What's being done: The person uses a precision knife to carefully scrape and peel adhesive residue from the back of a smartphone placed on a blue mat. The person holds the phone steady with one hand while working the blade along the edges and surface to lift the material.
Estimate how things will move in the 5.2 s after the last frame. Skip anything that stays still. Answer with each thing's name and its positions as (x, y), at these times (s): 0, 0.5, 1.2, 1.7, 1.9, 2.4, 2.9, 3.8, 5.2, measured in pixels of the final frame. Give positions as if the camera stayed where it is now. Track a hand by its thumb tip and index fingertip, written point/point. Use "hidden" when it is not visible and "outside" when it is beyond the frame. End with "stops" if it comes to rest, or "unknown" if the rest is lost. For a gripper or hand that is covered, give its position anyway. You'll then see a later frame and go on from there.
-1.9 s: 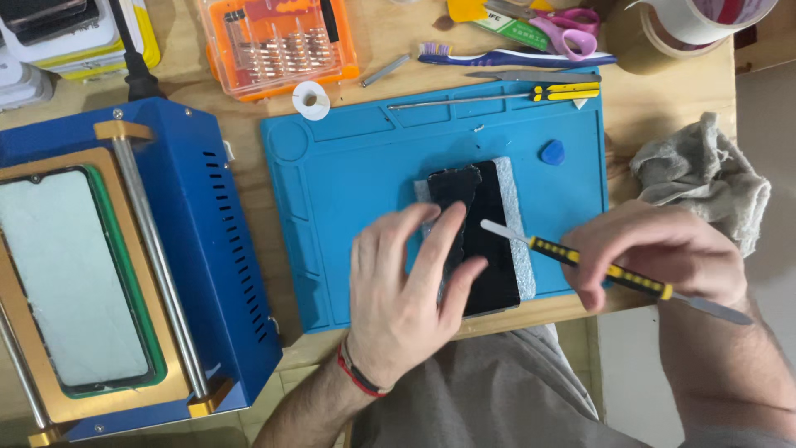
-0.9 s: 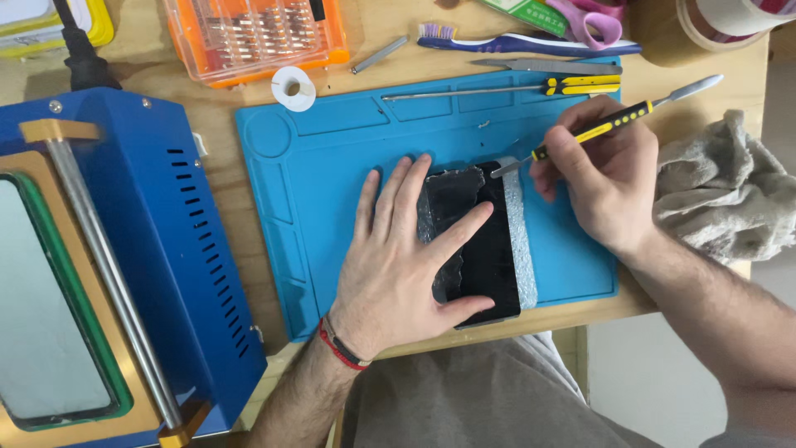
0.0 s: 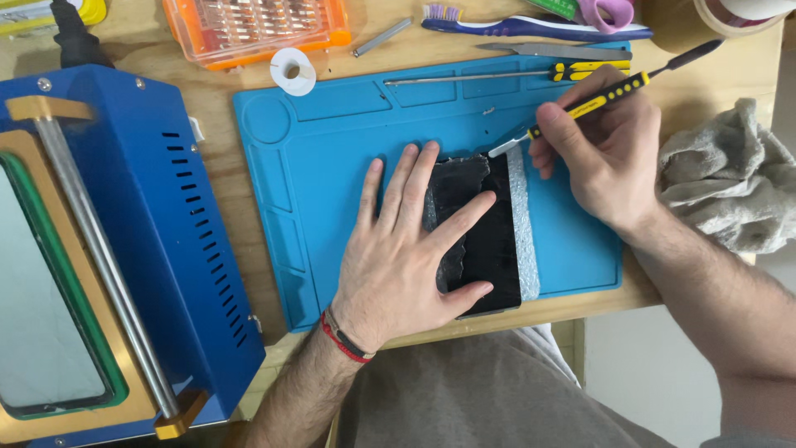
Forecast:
yellow and black metal scraper tool: (590, 106) (583, 106) (600, 99) (586, 96) (580, 104) (579, 104) (577, 103) stops
right hand: (545, 104)/(561, 114) (537, 110)/(553, 115) (536, 111)/(553, 100) (535, 117)/(538, 122) (524, 115)/(535, 119) (524, 117)/(535, 121) (524, 119)/(535, 120) (519, 121)/(534, 121) (516, 124)/(532, 122)

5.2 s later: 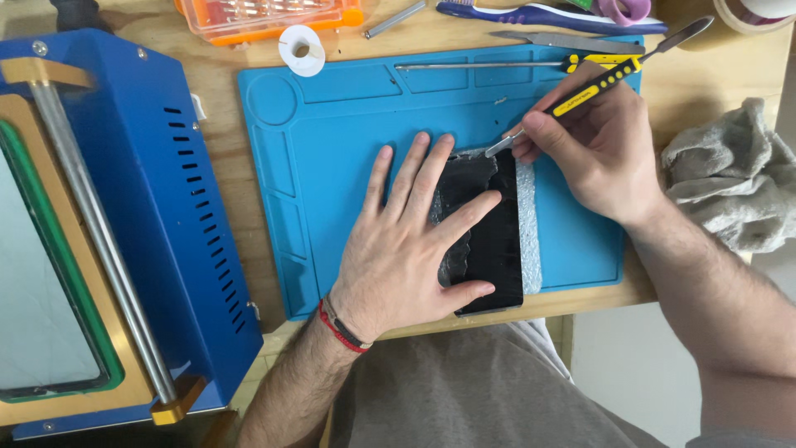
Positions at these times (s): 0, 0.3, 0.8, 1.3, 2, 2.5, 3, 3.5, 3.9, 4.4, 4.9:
yellow and black metal scraper tool: (585, 96) (585, 95) (584, 91) (577, 97) (574, 97) (603, 81) (558, 80) (556, 86) (562, 80) (556, 86) (553, 89)
right hand: (527, 114)/(544, 113) (529, 111)/(544, 110) (528, 111)/(543, 108) (521, 116)/(534, 113) (520, 116)/(532, 110) (553, 105)/(557, 93) (508, 111)/(518, 108) (506, 116)/(514, 111) (512, 112)/(520, 108) (504, 117)/(511, 113) (501, 120)/(508, 113)

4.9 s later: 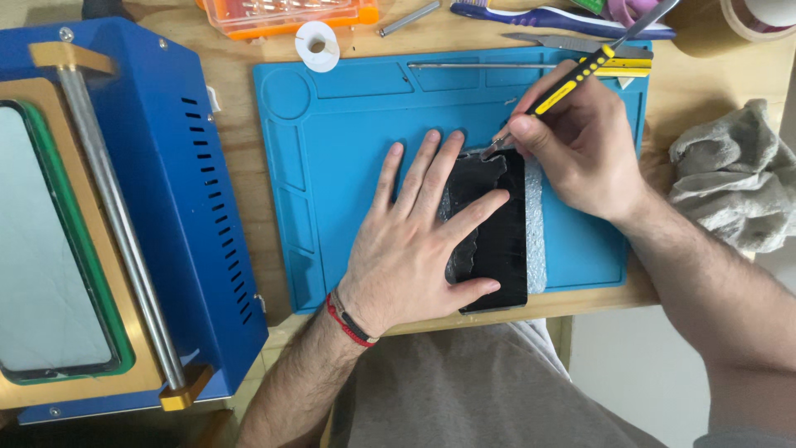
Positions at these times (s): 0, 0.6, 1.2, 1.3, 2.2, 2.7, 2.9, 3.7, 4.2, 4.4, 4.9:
yellow and black metal scraper tool: (565, 90) (569, 86) (550, 78) (529, 73) (527, 73) (523, 75) (518, 80) (537, 62) (535, 69) stops
left hand: (497, 287)/(509, 192) (498, 285)/(510, 191) (492, 289)/(505, 197) (497, 292)/(509, 198) (506, 285)/(513, 192) (505, 285)/(512, 192) (507, 286)/(510, 198) (544, 338)/(514, 236) (543, 327)/(510, 235) (544, 324)/(512, 238) (564, 304)/(541, 209)
right hand: (512, 118)/(519, 112) (519, 116)/(524, 110) (507, 105)/(516, 103) (493, 104)/(499, 104) (494, 110)/(500, 108) (493, 109)/(498, 107) (487, 114)/(493, 107) (500, 96)/(507, 92) (496, 104)/(502, 107) (494, 112)/(496, 113) (494, 105)/(500, 101)

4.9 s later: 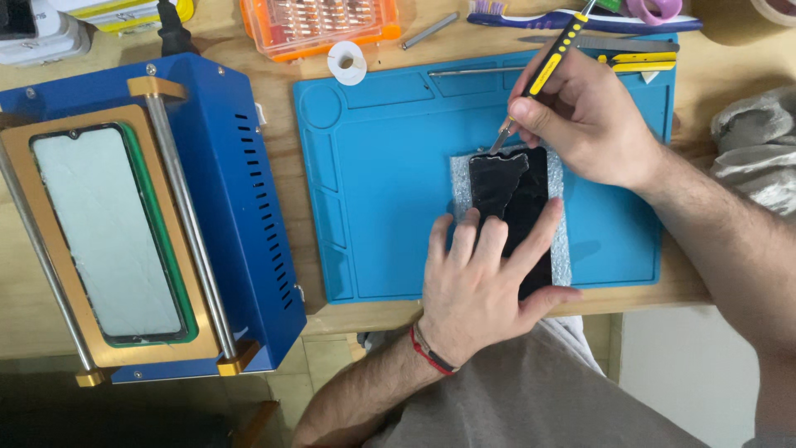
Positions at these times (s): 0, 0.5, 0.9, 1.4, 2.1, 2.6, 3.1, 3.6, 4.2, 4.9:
yellow and black metal scraper tool: (547, 68) (551, 67) (545, 80) (522, 91) (510, 87) (510, 87) (508, 90) (508, 93) (512, 84) (507, 94)
left hand: (582, 295)/(559, 203) (592, 275)/(545, 183) (578, 289)/(537, 193) (574, 302)/(532, 200) (577, 298)/(536, 199) stops
right hand: (512, 104)/(519, 100) (515, 103)/(522, 98) (508, 116)/(514, 114) (494, 127)/(498, 123) (487, 123)/(491, 117) (485, 124)/(490, 120) (484, 126)/(488, 122) (482, 128)/(485, 126) (481, 119)/(486, 119) (482, 130)/(484, 126)

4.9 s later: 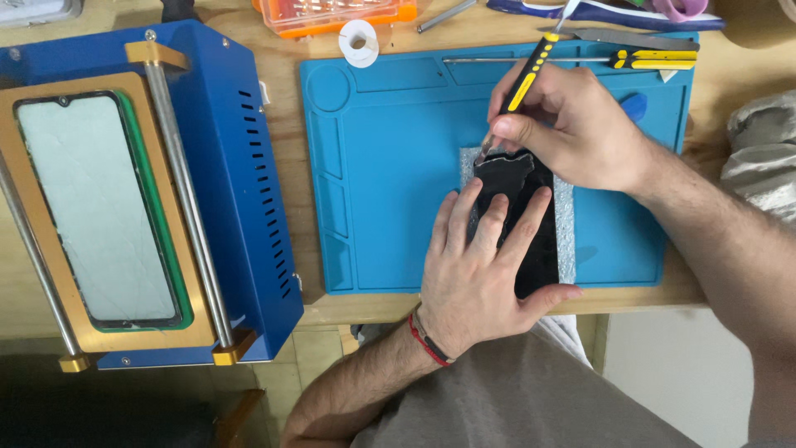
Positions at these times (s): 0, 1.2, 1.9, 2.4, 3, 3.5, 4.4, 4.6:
yellow and black metal scraper tool: (524, 86) (538, 98) (534, 107) (538, 103) (530, 97) (529, 93) (544, 68) (534, 86)
right hand: (495, 122)/(497, 118) (507, 138)/(502, 134) (501, 144)/(496, 140) (502, 139)/(497, 135) (498, 133)/(499, 129) (499, 129)/(501, 122) (517, 113)/(514, 108) (511, 128)/(510, 124)

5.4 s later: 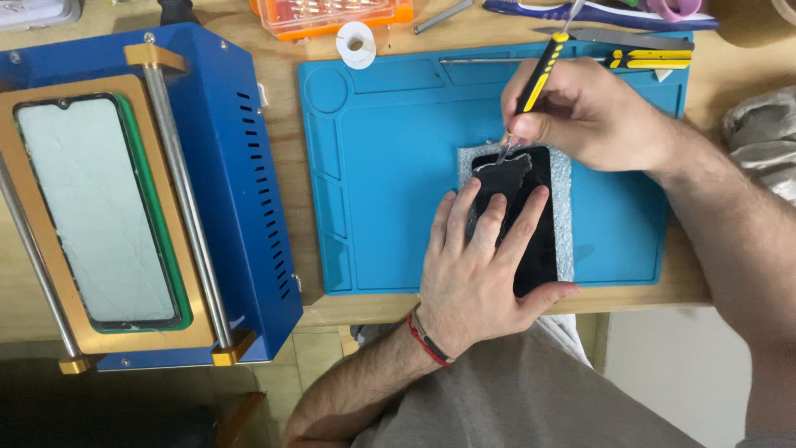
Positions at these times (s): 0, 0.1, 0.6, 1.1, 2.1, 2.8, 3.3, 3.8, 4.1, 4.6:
yellow and black metal scraper tool: (537, 85) (535, 85) (555, 62) (542, 82) (538, 90) (541, 86) (605, 56) (600, 86) (592, 94) (596, 94)
right hand: (514, 128)/(513, 125) (511, 129)/(509, 121) (529, 106)/(527, 101) (515, 122)/(516, 116) (513, 129)/(513, 123) (515, 124)/(516, 120) (574, 89)/(565, 79) (551, 119)/(553, 109) (542, 127)/(547, 116) (549, 127)/(551, 119)

